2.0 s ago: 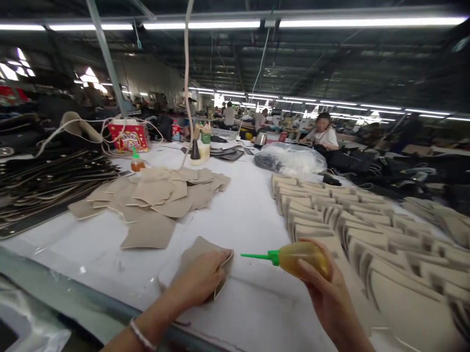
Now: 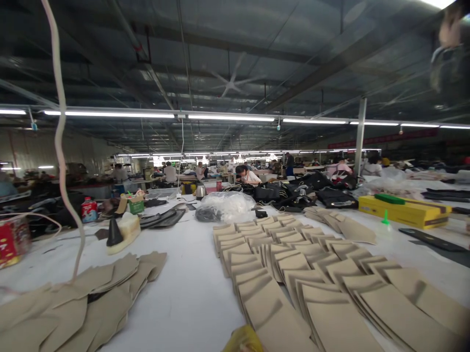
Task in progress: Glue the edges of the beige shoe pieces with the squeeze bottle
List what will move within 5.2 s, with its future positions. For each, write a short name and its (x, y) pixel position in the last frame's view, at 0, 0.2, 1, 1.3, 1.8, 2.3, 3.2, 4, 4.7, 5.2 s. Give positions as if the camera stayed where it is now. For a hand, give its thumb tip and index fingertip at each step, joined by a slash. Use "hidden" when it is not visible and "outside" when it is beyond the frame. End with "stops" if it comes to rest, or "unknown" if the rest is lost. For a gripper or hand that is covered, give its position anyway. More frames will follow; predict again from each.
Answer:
glue squeeze bottle with green nozzle: hidden (233, 349) outside outside outside outside outside outside outside outside

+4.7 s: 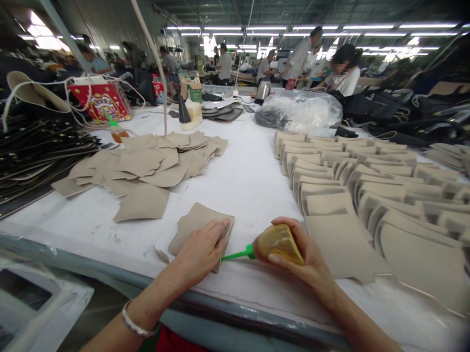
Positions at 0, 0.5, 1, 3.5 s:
glue squeeze bottle with green nozzle: (277, 245) (276, 241) (282, 218) outside
beige shoe piece: (201, 233) (201, 233) (202, 233) (364, 257)
right hand: (269, 253)/(275, 224) (268, 248)/(274, 223) (272, 225)/(282, 206) unknown

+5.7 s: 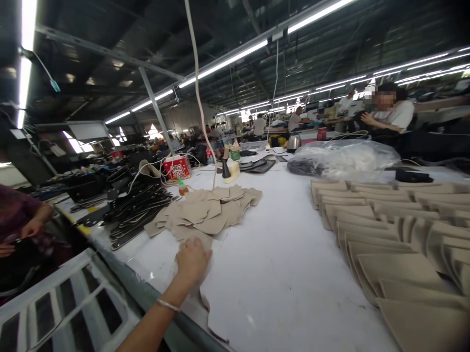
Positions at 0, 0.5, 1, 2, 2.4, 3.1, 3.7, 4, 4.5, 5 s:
glue squeeze bottle with green nozzle: hidden hidden hidden (413, 339) (361, 310) (304, 279) (307, 280) (309, 283) (312, 280) (307, 294)
beige shoe piece: (192, 242) (178, 237) (253, 292) (237, 281) (237, 279) (234, 277) (235, 277) stops
left hand: (208, 250)/(199, 238) (176, 236)/(188, 232) (265, 296)/(272, 270) (255, 300)/(259, 293) (251, 282)/(264, 274) (255, 282)/(266, 277) (255, 284)/(266, 277) (255, 286)/(267, 282) stops

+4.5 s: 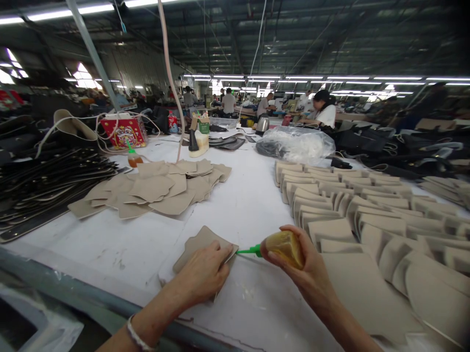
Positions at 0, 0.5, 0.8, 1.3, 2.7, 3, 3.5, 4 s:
glue squeeze bottle with green nozzle: (282, 249) (277, 263) (278, 268) (277, 279) (281, 278) (274, 284) (285, 260) (286, 256)
right hand: (271, 253)/(282, 233) (268, 265)/(277, 243) (267, 271)/(277, 248) (268, 284)/(276, 258) (271, 285)/(279, 257) (268, 289)/(274, 259) (276, 262)/(286, 239) (275, 258)/(286, 238)

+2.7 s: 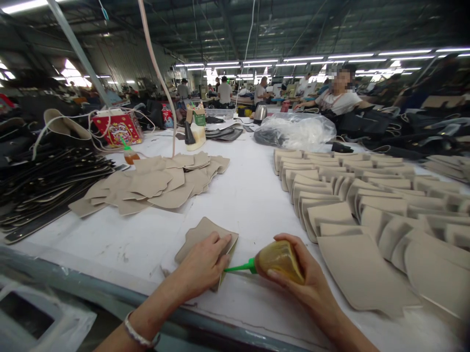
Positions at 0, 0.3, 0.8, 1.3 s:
glue squeeze bottle with green nozzle: (279, 261) (273, 268) (283, 244) (284, 240)
right hand: (270, 268)/(277, 242) (267, 272)/(273, 244) (274, 247)/(283, 224) (273, 243)/(283, 223)

